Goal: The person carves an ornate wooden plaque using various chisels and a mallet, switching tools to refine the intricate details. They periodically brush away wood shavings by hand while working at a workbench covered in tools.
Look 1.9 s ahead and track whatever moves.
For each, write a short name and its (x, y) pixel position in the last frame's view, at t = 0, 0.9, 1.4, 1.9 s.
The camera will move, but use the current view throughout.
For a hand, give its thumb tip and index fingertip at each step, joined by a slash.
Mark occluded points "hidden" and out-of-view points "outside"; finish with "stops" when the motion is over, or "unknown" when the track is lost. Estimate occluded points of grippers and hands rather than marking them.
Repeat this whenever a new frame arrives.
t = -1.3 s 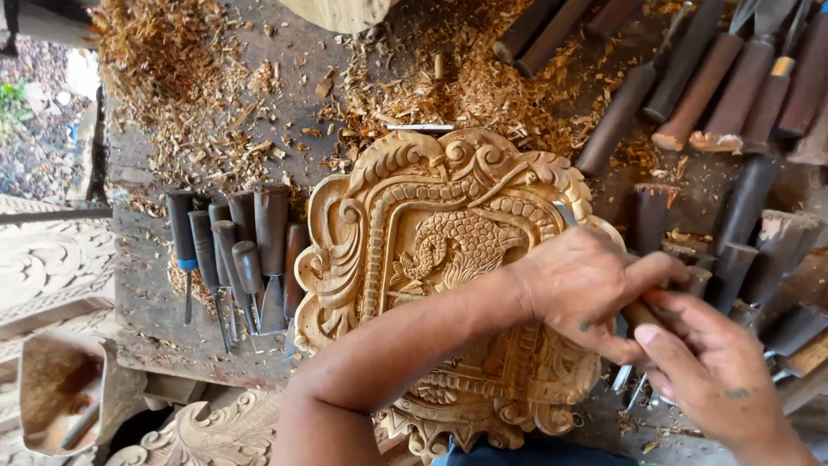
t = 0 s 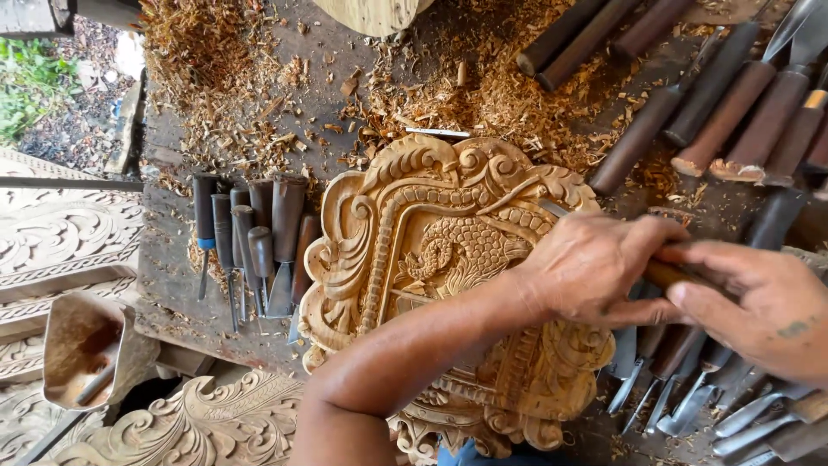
wood-handled carving chisel: (651, 268) (765, 328) (756, 360) (615, 343)
left hand: (690, 311)/(672, 228) (725, 363)/(764, 314) (708, 367)/(737, 322) (640, 351)/(618, 325)
right hand: (674, 299)/(661, 275) (795, 341)/(780, 311) (825, 419)/(822, 367) (617, 386)/(618, 334)

